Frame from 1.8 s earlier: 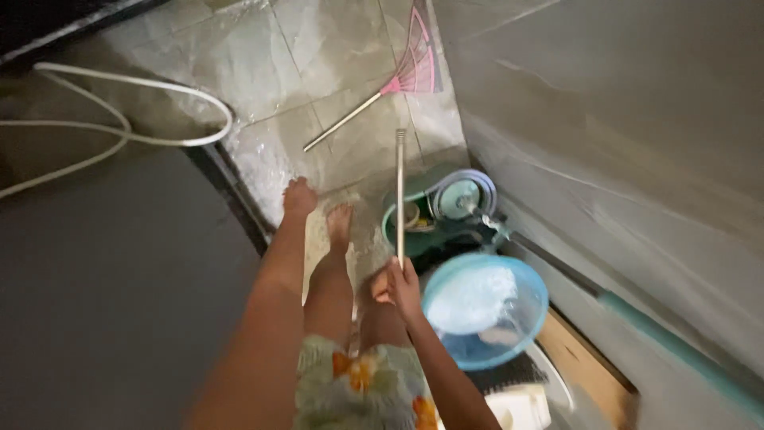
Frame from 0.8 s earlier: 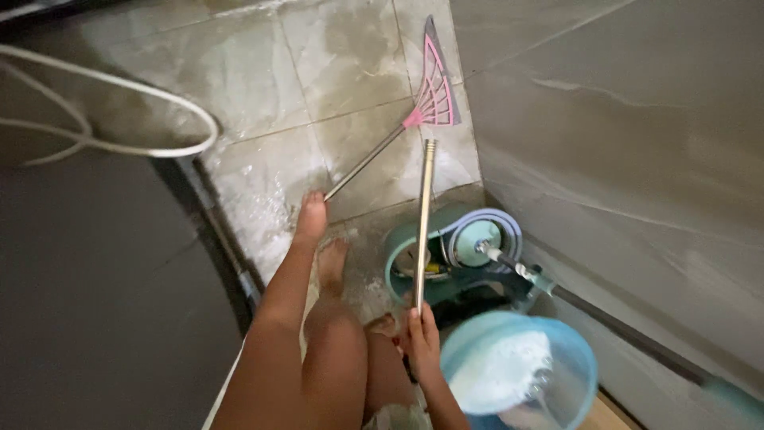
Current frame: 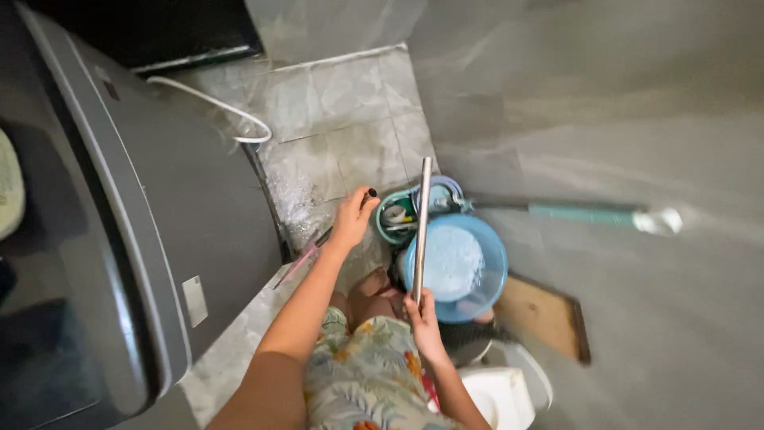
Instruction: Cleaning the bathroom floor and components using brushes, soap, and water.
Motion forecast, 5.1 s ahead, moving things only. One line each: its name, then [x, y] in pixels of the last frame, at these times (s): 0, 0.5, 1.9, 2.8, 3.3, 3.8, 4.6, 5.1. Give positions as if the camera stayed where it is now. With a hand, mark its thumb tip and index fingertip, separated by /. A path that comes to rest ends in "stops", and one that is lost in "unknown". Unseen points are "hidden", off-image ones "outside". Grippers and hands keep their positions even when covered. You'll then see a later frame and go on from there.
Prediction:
pink floor squeegee with metal shaft: [320, 240] [405, 206] outside outside outside stops
metal extension pole: [421, 233] [423, 211] outside outside outside stops
left hand: [377, 199]/[370, 190] [469, 205]/[464, 194] outside outside outside outside outside outside
right hand: [408, 299]/[408, 295] [410, 286]/[418, 275] outside/[461, 427] outside outside stops

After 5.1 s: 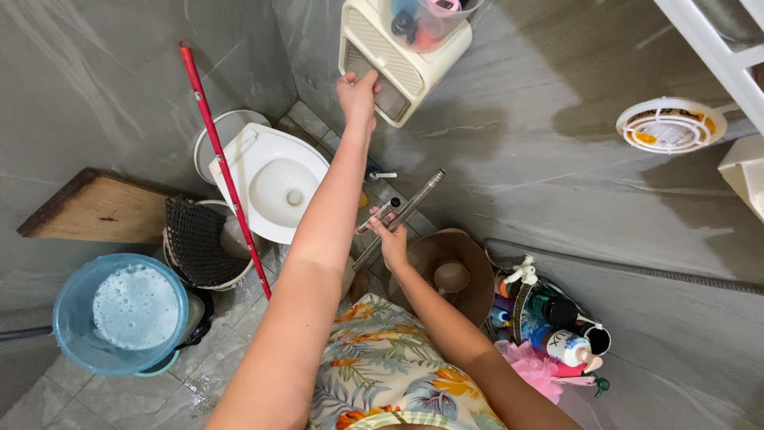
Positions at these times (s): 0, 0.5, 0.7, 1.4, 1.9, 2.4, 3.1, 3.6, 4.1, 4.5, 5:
pink floor squeegee with metal shaft: [371, 220] [371, 221] [370, 221] [371, 225] [372, 227] [373, 216] [372, 180] [354, 181] [372, 215] [344, 237] [289, 224]
metal extension pole: [399, 220] [399, 219] [398, 220] [401, 220] [402, 222] [413, 176] [423, 152] [389, 141] [409, 192] [342, 190] [256, 202]
translucent tissue dispenser lid: [376, 84] [378, 86] [374, 86] [375, 85] [373, 90] [376, 96] [378, 102] [372, 91] [373, 103] [372, 110] [363, 92]
left hand: [375, 71]/[355, 69] [366, 75]/[360, 70] [371, 74]/[356, 71] [379, 81]/[368, 72] [365, 85]/[359, 80] [345, 82]/[343, 64] [373, 89]/[359, 89] [361, 92]/[367, 102] [367, 93]/[373, 102] [358, 195]/[351, 177] [256, 170]/[256, 180]
right hand: [374, 218]/[373, 209] [373, 218]/[374, 208] [373, 218]/[373, 210] [377, 218]/[377, 209] [378, 218]/[378, 210] [394, 172]/[397, 166] [398, 134]/[402, 132] [367, 130]/[367, 129] [389, 178]/[387, 178] [328, 193]/[329, 189] [359, 102]/[357, 101]

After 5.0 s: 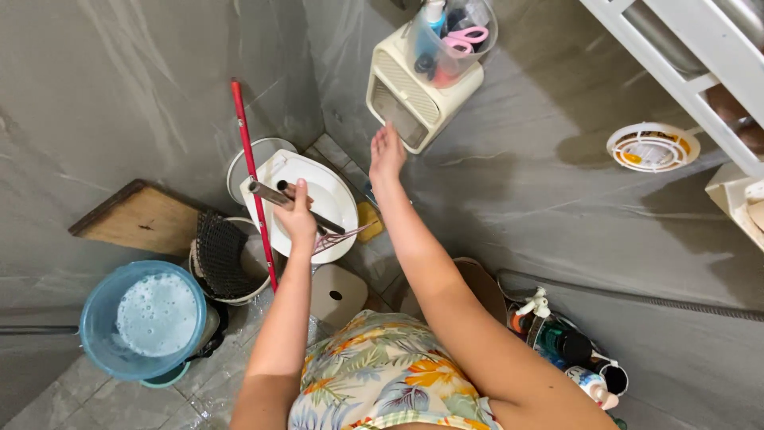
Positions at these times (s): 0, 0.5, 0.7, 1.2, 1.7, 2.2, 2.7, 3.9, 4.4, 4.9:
pink floor squeegee with metal shaft: [325, 231] [321, 230] [320, 230] [325, 234] [346, 225] [405, 247] [417, 244] [407, 215] [403, 204] [414, 203]
metal extension pole: [297, 209] [297, 207] [300, 209] [301, 210] [333, 203] [435, 217] [436, 223] [425, 181] [396, 137] [394, 131]
translucent tissue dispenser lid: [398, 115] [391, 112] [393, 113] [385, 154] stops
piece of white toilet paper: hidden hidden hidden [401, 116] [401, 116] [401, 116] [406, 119] [363, 150] [360, 118] [362, 124]
left hand: [300, 180]/[299, 189] [303, 179]/[303, 189] [306, 179]/[305, 190] [306, 183]/[306, 192] [344, 184]/[342, 189] [387, 131]/[386, 113] [409, 116]/[395, 114] [323, 173]/[306, 167] [380, 145]/[374, 115] [361, 152]/[367, 145]
right hand: [391, 126]/[389, 125] [395, 106]/[390, 105] [392, 108]/[386, 109] [384, 170]/[390, 164] [351, 242]/[361, 199] [416, 213]/[417, 212] [419, 217]/[418, 221] [411, 176]/[410, 172] [393, 153]/[401, 131] [393, 147]/[404, 114]

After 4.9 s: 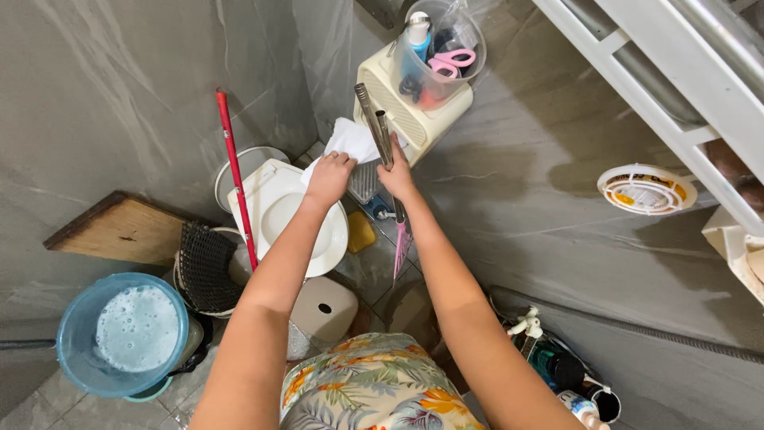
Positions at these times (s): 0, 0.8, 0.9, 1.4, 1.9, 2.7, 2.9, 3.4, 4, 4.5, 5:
pink floor squeegee with metal shaft: [401, 222] [411, 242] [405, 240] [415, 257] [352, 288] [271, 324] [268, 335] [290, 325] [268, 319] [265, 324] [273, 327]
metal extension pole: [382, 148] [385, 158] [387, 175] [471, 222] [387, 201] [276, 241] [272, 246] [283, 236] [285, 252] [288, 250] [282, 248]
translucent tissue dispenser lid: [364, 180] [364, 180] [367, 182] [404, 145] [383, 136] stops
piece of white toilet paper: [346, 145] [328, 209] [354, 192] [392, 180] [316, 224] [200, 326] [205, 318] [205, 299] [209, 313] [189, 315] [209, 340]
left hand: [346, 171]/[352, 164] [326, 206]/[333, 183] [345, 201]/[353, 177] [385, 164]/[385, 142] [310, 237]/[283, 188] [201, 307]/[213, 282] [206, 295]/[205, 272] [198, 318]/[148, 269] [205, 306]/[183, 282] [188, 314]/[167, 298] [182, 336]/[192, 329]
right hand: [381, 164]/[393, 131] [388, 173]/[403, 139] [388, 186]/[406, 159] [447, 215]/[454, 193] [359, 208]/[353, 207] [242, 279]/[235, 258] [238, 282]/[230, 258] [251, 276]/[254, 249] [253, 275]/[248, 272] [246, 276]/[239, 255] [242, 276]/[241, 266]

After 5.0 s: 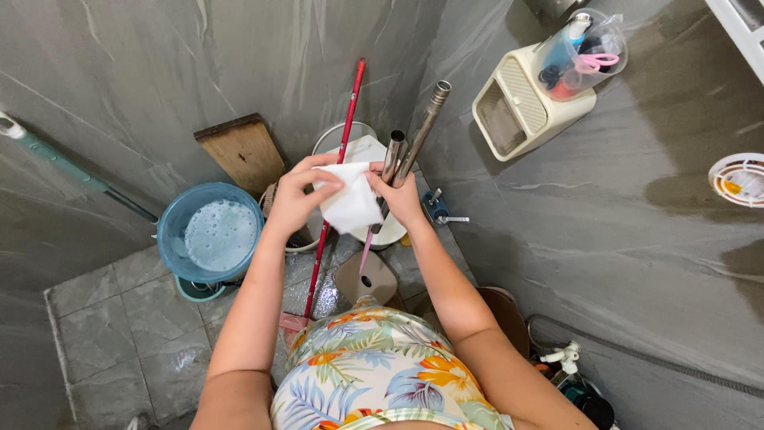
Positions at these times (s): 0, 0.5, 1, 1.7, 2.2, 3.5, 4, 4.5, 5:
pink floor squeegee with metal shaft: [372, 228] [380, 231] [387, 227] [394, 226] [398, 232] [422, 218] [439, 203] [467, 213] [459, 240]
metal extension pole: [407, 164] [406, 149] [391, 154] [403, 156] [403, 165] [328, 205] [238, 190] [203, 168] [186, 186]
piece of white toilet paper: [350, 196] [366, 152] [385, 162] [384, 129] [383, 125] [381, 153] [380, 167] [359, 188] [336, 232]
left hand: [329, 186]/[338, 184] [349, 142]/[350, 134] [382, 162]/[376, 142] [380, 157]/[374, 119] [416, 163]/[401, 144] [379, 202]/[385, 157] [341, 173]/[335, 160] [321, 195]/[327, 175] [305, 224]/[315, 208]
right hand: [368, 174]/[368, 169] [376, 189]/[375, 174] [369, 194]/[369, 176] [376, 173]/[376, 155] [372, 184]/[378, 160] [390, 186]/[384, 176] [396, 190]/[388, 179] [384, 206]/[396, 199] [370, 233]/[381, 233]

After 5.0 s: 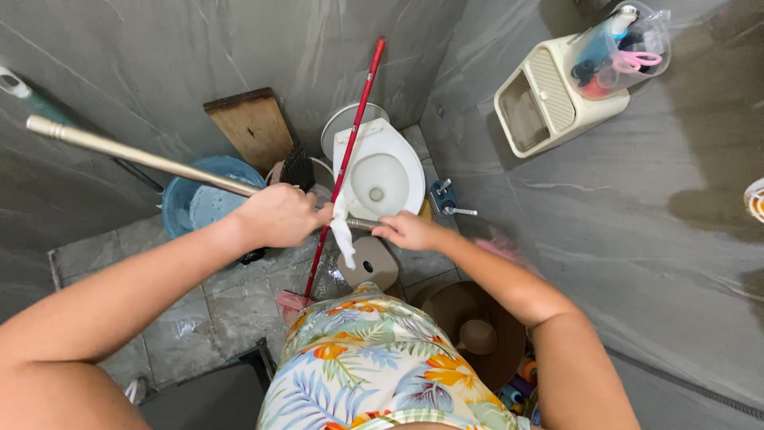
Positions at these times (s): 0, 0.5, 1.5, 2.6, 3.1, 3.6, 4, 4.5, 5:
pink floor squeegee with metal shaft: [466, 242] [404, 251] [377, 234] [375, 207] [342, 250] [146, 308] [185, 302] [207, 299] [230, 322]
metal extension pole: [191, 174] [278, 104] [256, 95] [185, 110] [187, 129] [15, 285] [179, 313] [259, 319] [286, 361]
piece of white toilet paper: [341, 227] [351, 183] [352, 181] [331, 195] [302, 213] [114, 306] [141, 318] [227, 310] [252, 343]
left hand: [311, 219]/[322, 204] [336, 188]/[328, 174] [319, 98]/[298, 137] [178, 66]/[194, 108] [209, 117]/[218, 136] [48, 254]/[70, 289] [177, 316]/[170, 304] [253, 320]/[251, 311] [282, 350]/[286, 350]
right hand: [375, 230]/[387, 231] [360, 207]/[359, 209] [328, 202]/[326, 177] [364, 212]/[368, 212] [313, 235]/[299, 225] [218, 266]/[203, 259] [179, 301]/[188, 321] [268, 327]/[269, 328] [321, 332]/[320, 336]

